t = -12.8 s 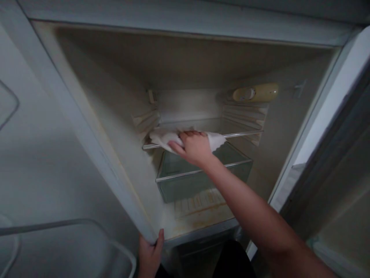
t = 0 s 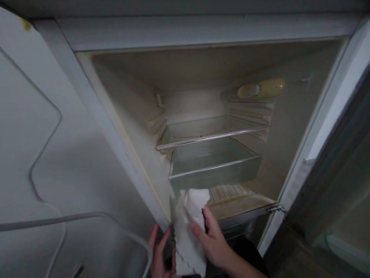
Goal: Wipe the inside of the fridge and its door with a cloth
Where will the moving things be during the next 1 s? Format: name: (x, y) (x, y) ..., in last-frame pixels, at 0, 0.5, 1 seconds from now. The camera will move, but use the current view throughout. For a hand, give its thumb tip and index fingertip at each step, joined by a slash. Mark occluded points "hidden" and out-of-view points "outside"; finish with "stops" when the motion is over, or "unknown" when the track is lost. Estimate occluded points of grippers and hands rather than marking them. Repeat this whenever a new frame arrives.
white cleaning cloth: (190, 230) (201, 224) (208, 221)
left hand: (174, 252)/(167, 235) (198, 240)/(190, 222) (207, 239)/(202, 220)
right hand: (191, 225)/(192, 207) (206, 246)/(197, 222) (208, 238)/(203, 221)

